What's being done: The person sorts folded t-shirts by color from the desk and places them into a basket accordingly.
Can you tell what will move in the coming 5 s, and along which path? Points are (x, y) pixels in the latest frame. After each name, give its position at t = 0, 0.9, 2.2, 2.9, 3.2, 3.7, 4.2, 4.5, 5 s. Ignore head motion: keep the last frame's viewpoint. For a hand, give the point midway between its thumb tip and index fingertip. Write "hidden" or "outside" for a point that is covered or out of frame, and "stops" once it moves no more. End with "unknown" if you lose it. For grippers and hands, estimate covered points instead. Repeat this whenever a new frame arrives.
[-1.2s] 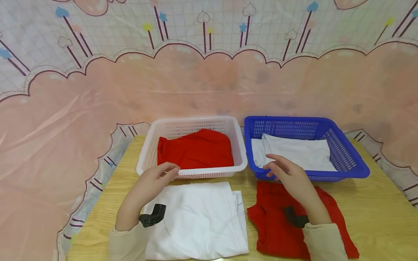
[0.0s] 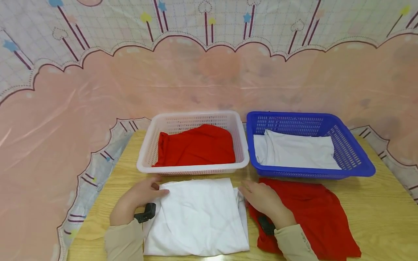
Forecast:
folded white t-shirt: (197, 217) (199, 215) (202, 215) (217, 212) (223, 210) (232, 200) (246, 172) (253, 166) (263, 166)
left hand: (162, 186) (174, 187) (182, 186) (200, 183) (202, 181) (201, 173) (205, 151) (217, 145) (227, 147)
right hand: (235, 187) (215, 192) (214, 197) (224, 185) (232, 178) (247, 168) (273, 153) (278, 151) (291, 151)

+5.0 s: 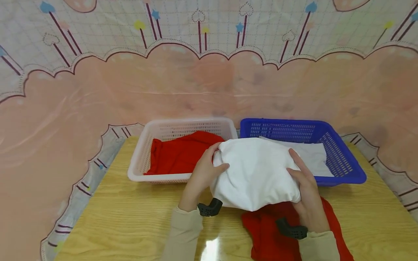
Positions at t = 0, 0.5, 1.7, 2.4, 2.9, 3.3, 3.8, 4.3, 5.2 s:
folded white t-shirt: (256, 173) (261, 172) (275, 168) (282, 167) (280, 165) (278, 168) (279, 169) (283, 165) (295, 151)
left hand: (220, 153) (223, 160) (244, 168) (248, 160) (249, 165) (250, 167) (252, 166) (254, 163) (264, 153)
right hand: (284, 158) (290, 159) (301, 158) (297, 158) (301, 153) (303, 151) (306, 152) (309, 151) (316, 146)

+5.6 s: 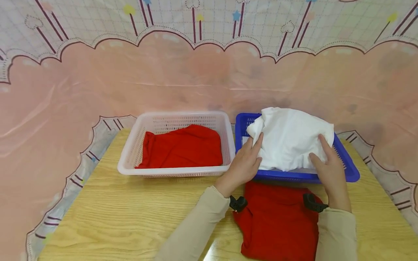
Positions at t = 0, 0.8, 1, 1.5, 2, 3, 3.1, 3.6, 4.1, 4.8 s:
folded white t-shirt: (291, 139) (291, 148) (290, 149) (286, 150) (285, 151) stops
left hand: (258, 146) (261, 153) (260, 153) (259, 156) (258, 157) (260, 152) (259, 153) (258, 160) (257, 162) (258, 180)
right hand: (313, 143) (312, 143) (311, 143) (307, 146) (305, 148) (310, 149) (312, 149) (312, 148) (315, 146) (338, 164)

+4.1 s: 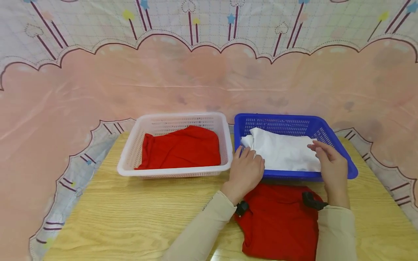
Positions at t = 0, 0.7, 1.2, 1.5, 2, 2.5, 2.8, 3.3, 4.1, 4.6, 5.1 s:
folded red t-shirt: (283, 220) (283, 220) (283, 220) (283, 220) (283, 220) (283, 220) (283, 220) (282, 219) (276, 219) (268, 220) (265, 220)
left hand: (255, 161) (257, 178) (236, 185) (226, 185) (231, 198) (230, 209) (232, 212) (239, 214) (235, 213) (237, 213) (234, 211)
right hand: (312, 144) (334, 161) (318, 178) (321, 184) (319, 190) (325, 195) (321, 196) unknown

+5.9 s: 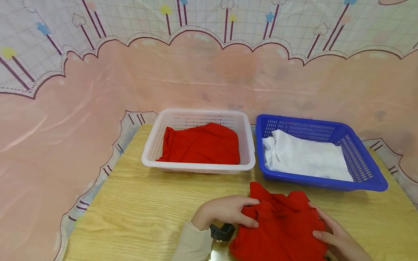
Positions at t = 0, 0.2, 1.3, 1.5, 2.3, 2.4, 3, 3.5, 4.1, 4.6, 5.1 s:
folded red t-shirt: (283, 225) (282, 224) (277, 197) (267, 183) (237, 151) (232, 149) (208, 146) (209, 148) (207, 150) stops
left hand: (257, 215) (257, 215) (239, 173) (229, 158) (196, 133) (191, 133) (173, 133) (174, 134) (177, 136) (180, 138) (183, 156)
right hand: (306, 216) (306, 216) (314, 182) (306, 171) (276, 151) (268, 150) (237, 151) (235, 147) (225, 148) (225, 152) (224, 152)

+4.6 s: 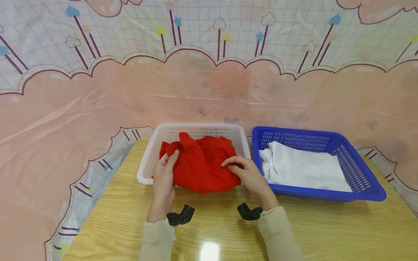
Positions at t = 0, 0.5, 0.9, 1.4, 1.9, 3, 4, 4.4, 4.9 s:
folded red t-shirt: (204, 164) (203, 165) (203, 161) (204, 153) (203, 154) stops
left hand: (175, 151) (178, 169) (180, 165) stops
right hand: (221, 165) (220, 165) (222, 159) (224, 154) (220, 157) (218, 163) stops

